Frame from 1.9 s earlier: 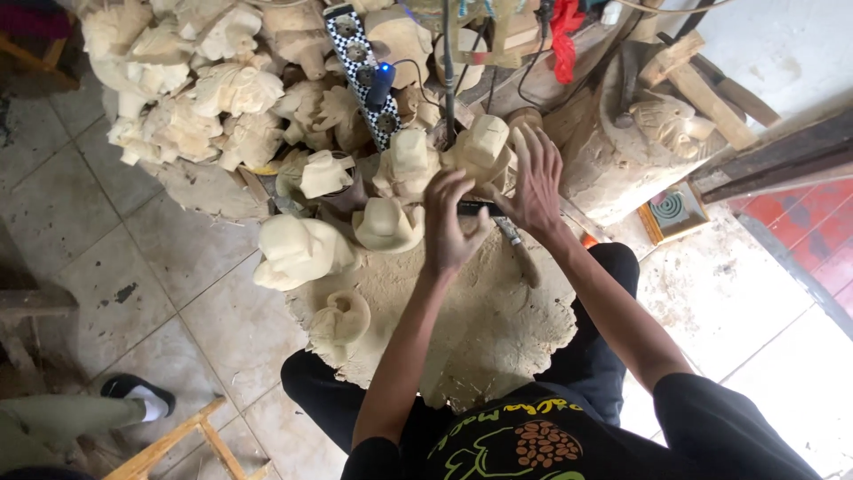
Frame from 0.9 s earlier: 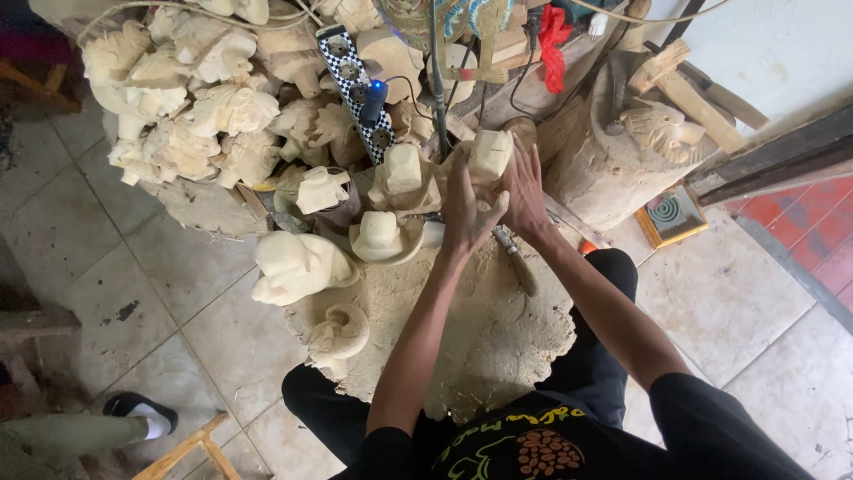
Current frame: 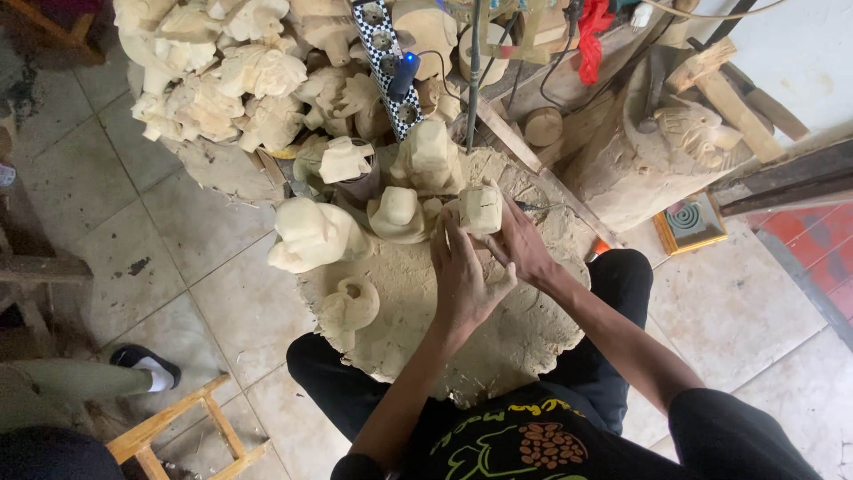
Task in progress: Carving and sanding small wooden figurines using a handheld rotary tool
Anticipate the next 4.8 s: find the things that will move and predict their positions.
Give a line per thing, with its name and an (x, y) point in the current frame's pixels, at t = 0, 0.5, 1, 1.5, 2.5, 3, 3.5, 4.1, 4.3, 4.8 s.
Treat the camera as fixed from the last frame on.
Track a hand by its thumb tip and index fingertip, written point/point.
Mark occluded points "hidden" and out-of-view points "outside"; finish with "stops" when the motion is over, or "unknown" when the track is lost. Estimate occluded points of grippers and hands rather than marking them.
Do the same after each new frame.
blocky square-headed wooden figurine: (477, 216) (474, 243) (468, 243) (468, 243) (468, 243) (468, 243) (468, 243) (468, 243) (468, 243) (477, 239)
round-headed wooden figurine: (399, 215) (399, 215) (401, 214) (402, 210) (451, 159) (523, 138) (515, 139) stops
left hand: (513, 272)/(451, 214) (498, 298)/(449, 238) (421, 219)/(373, 198) (423, 214)/(382, 191) (458, 194)/(468, 137) (510, 190)/(508, 93) (488, 168)/(497, 130) (478, 160)/(491, 124) (498, 164)/(491, 118) (495, 260)/(486, 209)
right hand: (474, 239)/(490, 190) (479, 253)/(472, 211) (449, 187)/(442, 176) (417, 220)/(385, 181) (448, 194)/(442, 117) (496, 163)/(537, 104) (490, 160)/(532, 124) (502, 171)/(528, 123) (508, 172)/(528, 128) (507, 169)/(547, 130)

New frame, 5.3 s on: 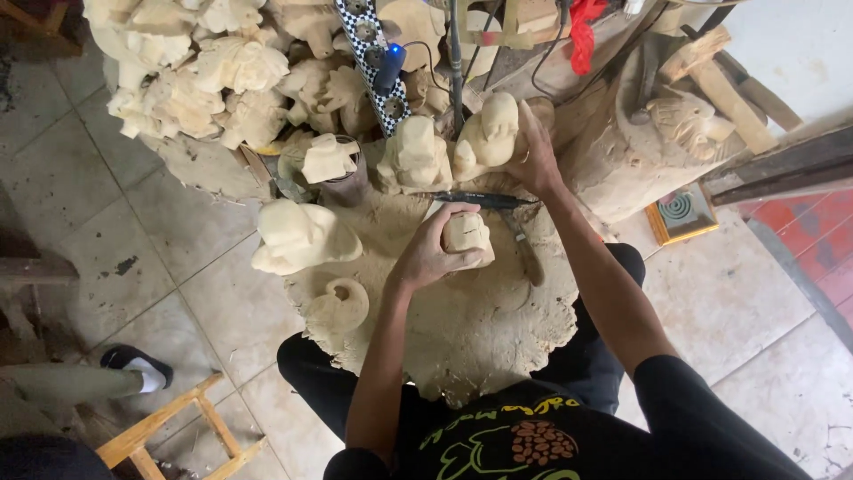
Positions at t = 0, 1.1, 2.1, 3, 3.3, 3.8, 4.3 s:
blocky square-headed wooden figurine: (467, 237) (420, 223) (422, 209) (427, 205) stops
black handheld rotary tool: (485, 200) (485, 200) (487, 196) (472, 199) stops
left hand: (484, 257)/(477, 208) (430, 244)/(403, 198) (438, 231)/(410, 192) (449, 213)/(418, 177) stops
right hand: (490, 164)/(523, 99) (510, 172)/(532, 147) (491, 211)/(486, 182) (463, 214)/(464, 199) (457, 208)/(454, 191) stops

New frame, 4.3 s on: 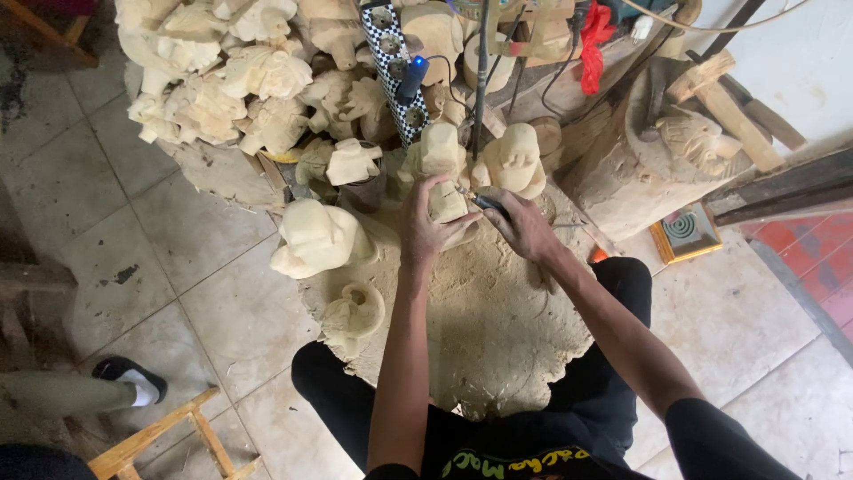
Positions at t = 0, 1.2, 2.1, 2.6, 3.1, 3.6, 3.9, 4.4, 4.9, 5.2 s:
left hand: (482, 215)/(446, 173) (478, 217)/(438, 172) (475, 215)/(438, 174) (476, 216)/(438, 175) (478, 211)/(434, 174) (468, 217)/(437, 156) (468, 221)/(442, 162) (472, 215)/(425, 177) (474, 210)/(437, 182) (473, 214)/(436, 185)
right hand: (485, 214)/(481, 197) (485, 203)/(484, 200) (483, 214)/(488, 211) (483, 213)/(481, 208) (487, 212)/(482, 193) (487, 204)/(482, 186) (478, 200)/(473, 185) (476, 204)/(476, 197) (470, 201)/(468, 191) (478, 204)/(473, 193)

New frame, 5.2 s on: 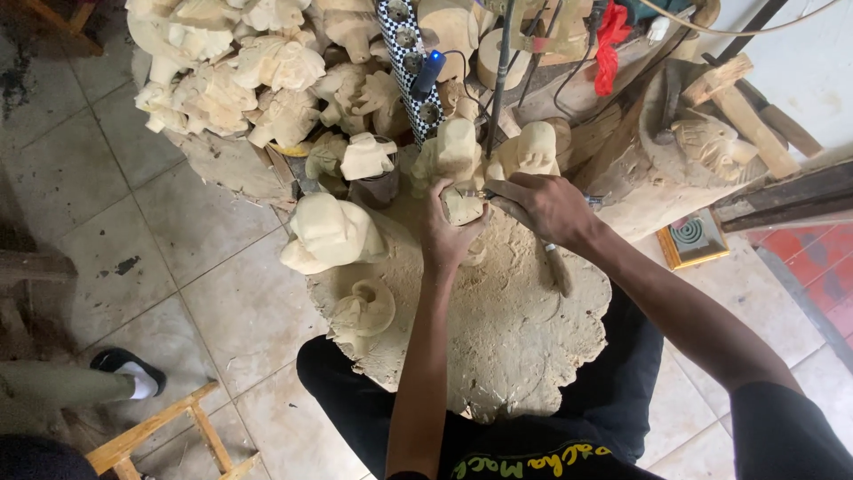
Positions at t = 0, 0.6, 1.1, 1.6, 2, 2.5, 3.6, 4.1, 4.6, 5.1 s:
blocky square-headed wooden figurine: (464, 211) (462, 210) (462, 206) (463, 210) (462, 210) (462, 212) (462, 211) (450, 217) (446, 199) (449, 203)
black handheld rotary tool: (507, 196) (505, 202) (509, 203) (512, 195) (514, 189) (512, 196) (503, 214) (511, 214) (491, 212) (497, 205)
left hand: (489, 213)/(453, 181) (489, 213)/(452, 180) (488, 215)/(453, 181) (490, 212)/(452, 182) (488, 214)/(453, 183) (487, 213)/(452, 181) (488, 214)/(454, 180) (474, 218)/(436, 185) (468, 194)/(429, 162) (469, 198)/(437, 172)
right hand: (498, 202)/(492, 191) (501, 211)/(499, 204) (502, 212)/(506, 209) (506, 202)/(509, 198) (506, 195)/(504, 189) (505, 200)/(503, 194) (499, 225)/(501, 206) (501, 221)/(505, 202) (479, 215)/(484, 205) (483, 208)/(485, 199)

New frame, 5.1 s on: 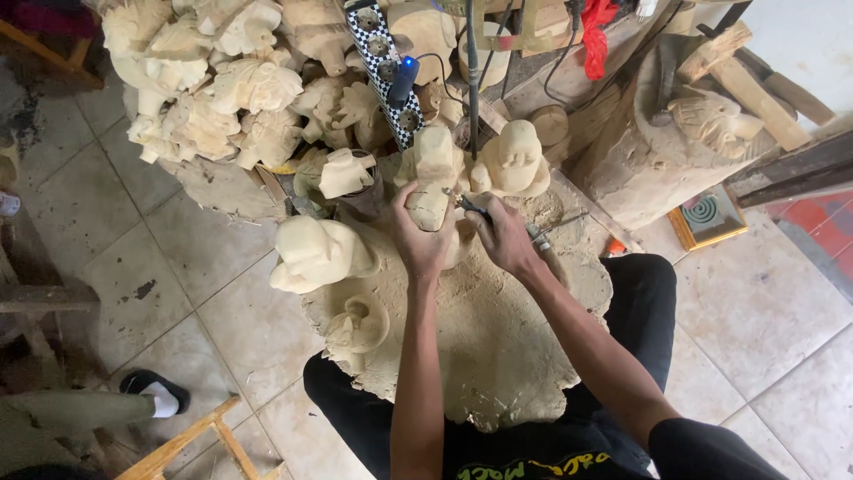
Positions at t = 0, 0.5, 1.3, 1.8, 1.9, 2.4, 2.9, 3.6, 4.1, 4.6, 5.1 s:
black handheld rotary tool: (480, 211) (475, 215) (472, 213) (471, 211) (470, 212) (473, 201) (467, 207) stops
left hand: (451, 206)/(414, 183) (445, 197)/(404, 178) (446, 198)/(409, 176) (443, 199)/(406, 179) (442, 200)/(405, 177) (440, 198)/(402, 174) (408, 194)/(403, 171) (405, 190)/(403, 169) stops
right hand: (466, 215)/(468, 205) (463, 220)/(466, 210) (462, 216)/(462, 206) (461, 216)/(461, 206) (459, 217)/(461, 208) (467, 211)/(470, 201) (458, 213)/(459, 203) stops

